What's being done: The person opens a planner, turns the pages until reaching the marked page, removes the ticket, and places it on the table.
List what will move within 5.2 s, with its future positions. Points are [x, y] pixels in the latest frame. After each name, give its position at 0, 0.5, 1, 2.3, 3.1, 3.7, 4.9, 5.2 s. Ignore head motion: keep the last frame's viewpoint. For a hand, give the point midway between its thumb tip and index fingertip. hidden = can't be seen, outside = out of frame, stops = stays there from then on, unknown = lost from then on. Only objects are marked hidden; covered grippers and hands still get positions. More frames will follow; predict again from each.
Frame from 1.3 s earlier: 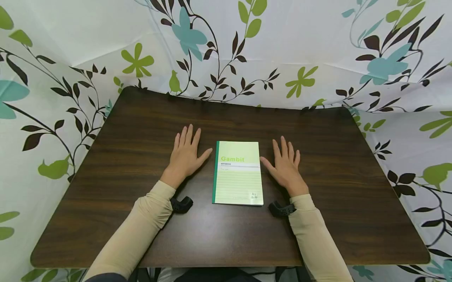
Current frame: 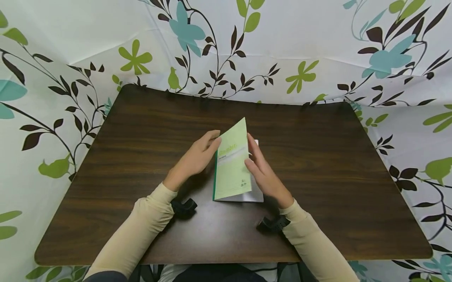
green notebook: [236, 168] [230, 168] [214, 168] [221, 169] stops
left hand: [217, 133] [208, 130] [175, 146] [177, 154] stops
right hand: [244, 146] [220, 164] [246, 152] [254, 149] [237, 157] [214, 179] [240, 157] [251, 149]

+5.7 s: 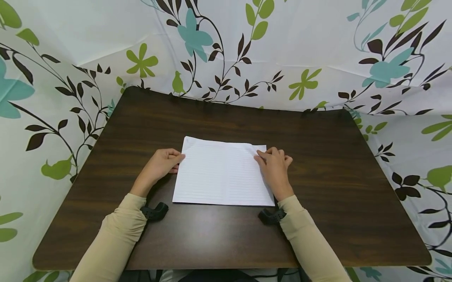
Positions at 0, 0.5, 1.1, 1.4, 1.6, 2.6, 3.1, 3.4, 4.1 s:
right hand: [255, 154] [261, 148] [240, 169] [224, 187] [215, 197] [232, 173] [258, 156] stops

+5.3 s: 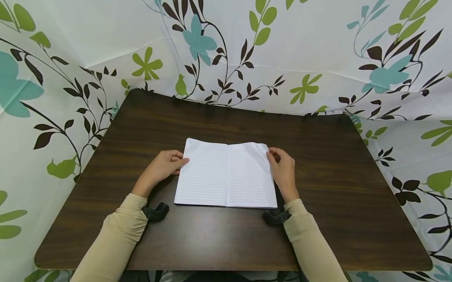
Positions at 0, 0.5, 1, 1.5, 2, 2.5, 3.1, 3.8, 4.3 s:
right hand: [268, 151] [263, 153] [263, 152] [251, 159] [230, 183] [218, 188] [217, 184] [201, 197] [241, 168]

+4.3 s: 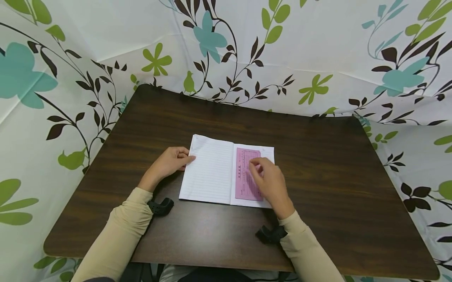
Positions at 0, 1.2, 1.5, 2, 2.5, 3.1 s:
green notebook: [231, 172] [232, 173] [232, 173] [232, 173] [239, 172] [260, 174]
pink paper ticket: [249, 174] [270, 171] [291, 172] [304, 178] [306, 173] [306, 173]
left hand: [190, 159] [189, 157] [189, 156] [190, 153] [211, 140] [277, 155]
right hand: [247, 167] [279, 163] [301, 165] [310, 161] [277, 166] [279, 162]

